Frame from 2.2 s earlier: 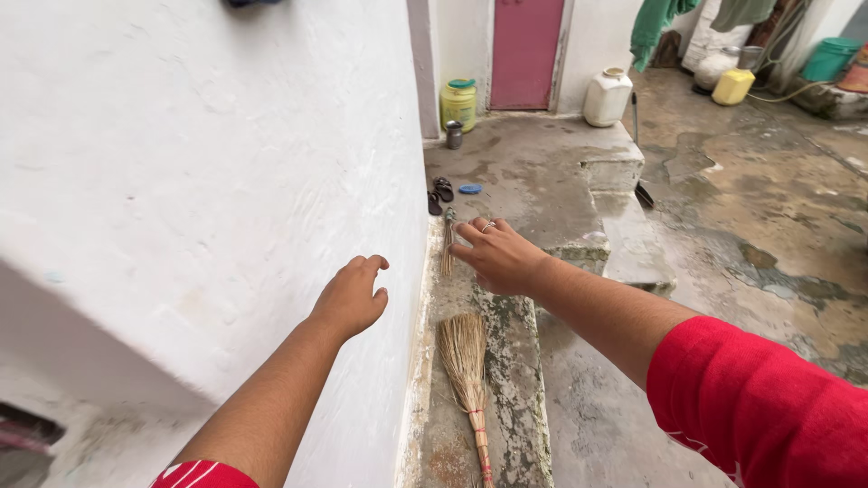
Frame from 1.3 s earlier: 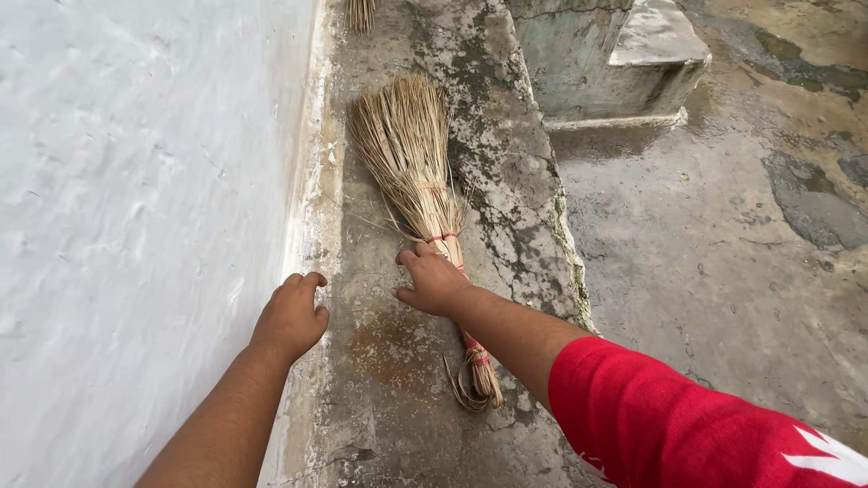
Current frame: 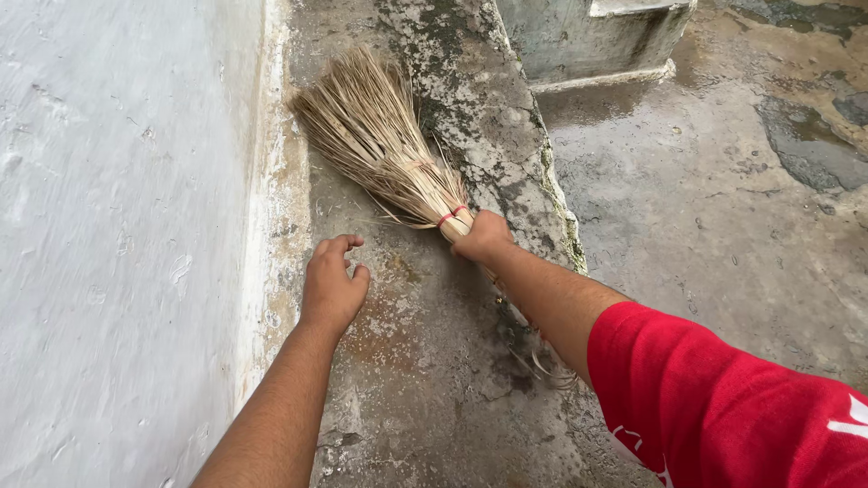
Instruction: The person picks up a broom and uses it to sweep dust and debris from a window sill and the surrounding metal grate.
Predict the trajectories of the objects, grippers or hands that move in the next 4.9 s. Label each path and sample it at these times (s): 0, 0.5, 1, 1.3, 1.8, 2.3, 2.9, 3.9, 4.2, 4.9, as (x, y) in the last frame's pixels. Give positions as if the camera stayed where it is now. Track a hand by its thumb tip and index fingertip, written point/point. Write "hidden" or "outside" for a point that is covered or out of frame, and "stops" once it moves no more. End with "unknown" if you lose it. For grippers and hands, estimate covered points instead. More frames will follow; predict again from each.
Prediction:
straw broom with red bindings: (445, 210) (445, 214) (380, 107) outside hidden hidden hidden hidden hidden hidden
left hand: (361, 268)/(358, 241) (316, 262)/(320, 230) outside unknown
right hand: (445, 242)/(474, 211) (429, 246)/(468, 206) (352, 86)/outside unknown

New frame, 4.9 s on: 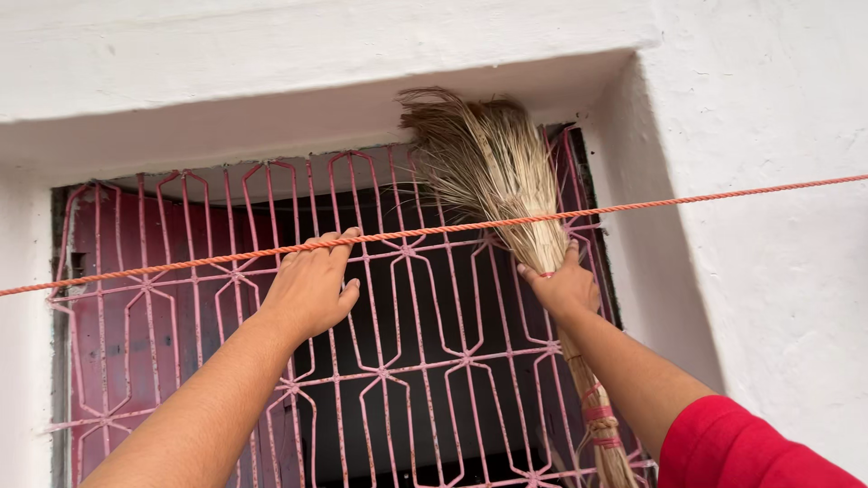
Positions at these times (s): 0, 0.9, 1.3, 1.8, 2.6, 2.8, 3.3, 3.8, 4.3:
straw broom with red bindings: (544, 251) (214, 351) (159, 318) (236, 293) (412, 290) (290, 278) (346, 276) (189, 358) (510, 279)
left hand: (350, 283)/(348, 226) (110, 334)/(146, 290) (68, 340)/(79, 281) (65, 331)/(66, 258) (83, 333)/(90, 259) (86, 329)/(91, 253) (101, 352)/(103, 279) (133, 361)/(136, 292) (266, 336)/(277, 281)
right hand: (511, 270)/(568, 239) (225, 379)/(214, 313) (158, 355)/(196, 287) (202, 313)/(274, 286) (378, 296)/(438, 299) (260, 298)/(308, 283) (305, 291)/(363, 263) (199, 384)/(201, 314) (482, 282)/(543, 288)

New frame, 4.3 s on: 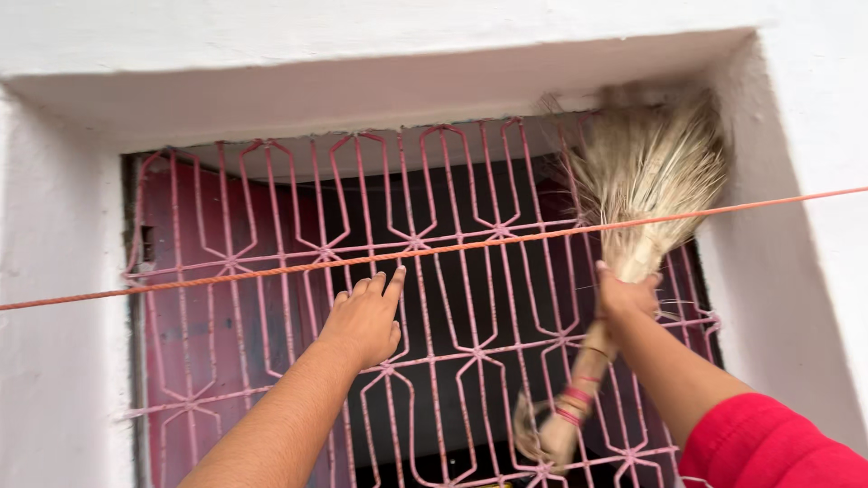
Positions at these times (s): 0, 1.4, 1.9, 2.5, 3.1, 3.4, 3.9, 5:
straw broom with red bindings: (631, 260) (399, 302) (371, 362) (365, 399) (335, 426) outside (373, 442) (543, 255)
left hand: (392, 329)/(396, 268) (271, 387)/(275, 319) (260, 435)/(272, 368) (266, 463)/(275, 397) outside/(250, 443) outside/(258, 454) outside/(287, 434) (422, 286)/(417, 234)
right hand: (599, 264)/(668, 270) (411, 337)/(409, 275) (369, 406)/(369, 334) (367, 436)/(372, 364) (339, 463)/(346, 388) outside/(312, 460) (387, 475)/(365, 411) (528, 278)/(573, 233)

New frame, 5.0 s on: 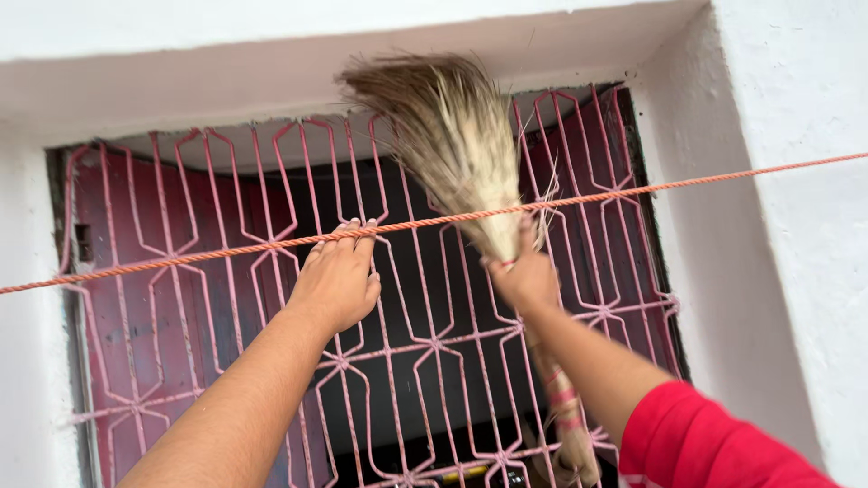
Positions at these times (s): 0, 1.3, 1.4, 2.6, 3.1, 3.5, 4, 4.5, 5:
straw broom with red bindings: (500, 241) (268, 284) (285, 254) (270, 239) (256, 284) (342, 228) (368, 248) (492, 214) (529, 216)
left hand: (373, 275)/(367, 220) (223, 283)/(218, 191) (216, 283)/(214, 191) (218, 255)/(219, 160) (205, 262)/(210, 173) (205, 270)/(207, 185) (235, 289)/(210, 215) (325, 266)/(300, 196) (414, 255)/(395, 199)
right hand: (486, 265)/(530, 219) (283, 322)/(276, 252) (289, 294)/(306, 221) (245, 252)/(298, 206) (263, 299)/(263, 230) (328, 256)/(376, 216) (382, 266)/(369, 216) (476, 235)/(517, 205) (538, 250)/(535, 192)

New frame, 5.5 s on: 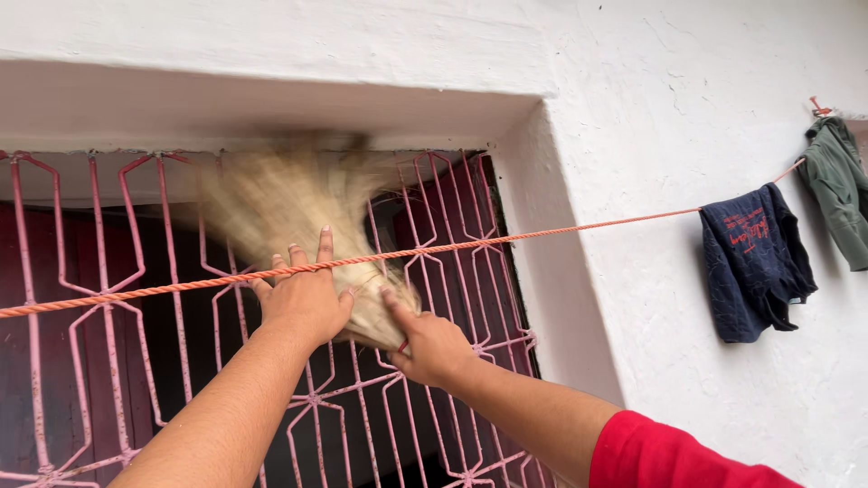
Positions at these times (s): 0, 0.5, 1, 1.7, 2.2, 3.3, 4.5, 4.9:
straw broom with red bindings: (384, 320) (510, 254) (322, 298) (87, 357) (95, 406) (106, 344) (90, 406) outside
left hand: (350, 293)/(323, 230) (336, 306)/(326, 230) (246, 338)/(254, 257) (36, 379)/(34, 298) outside outside outside outside
right hand: (396, 349)/(400, 274) (491, 268)/(542, 251) (337, 330)/(324, 265) (135, 388)/(76, 343) (153, 428)/(66, 375) (111, 410)/(95, 326) (104, 462)/(69, 372) outside

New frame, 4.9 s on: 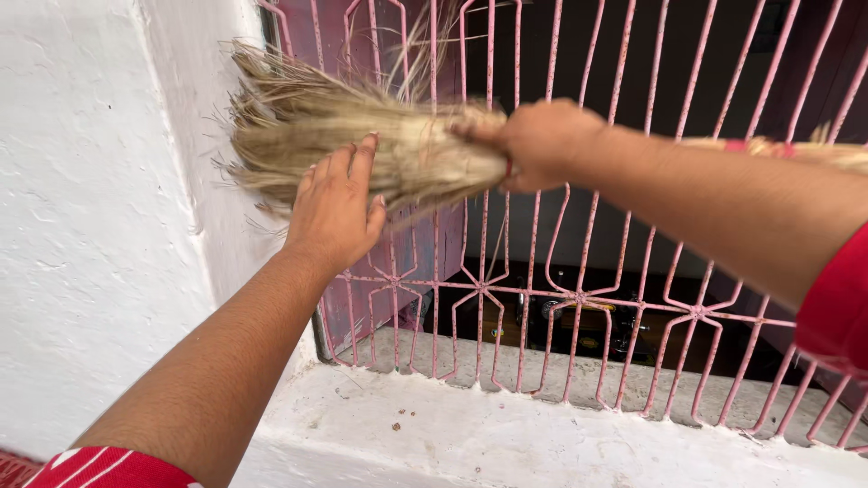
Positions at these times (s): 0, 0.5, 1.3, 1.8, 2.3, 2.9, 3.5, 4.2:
straw broom with red bindings: (481, 149) (484, 159) (502, 210) (510, 221) (773, 228) (654, 272) (668, 302) (494, 261)
left hand: (377, 201)/(368, 134) (390, 212)/(379, 144) (470, 170)/(448, 131) (502, 197)/(501, 227) (612, 211)/(583, 205) (634, 230)/(608, 205) (629, 232)/(634, 215) (443, 278)/(442, 267)
right hand: (492, 192)/(458, 131) (498, 196)/(461, 144) (527, 239)/(479, 188) (522, 263)/(550, 227) (739, 262)/(791, 254) (645, 304)/(682, 282) (662, 335)/(702, 304) (528, 286)/(495, 246)

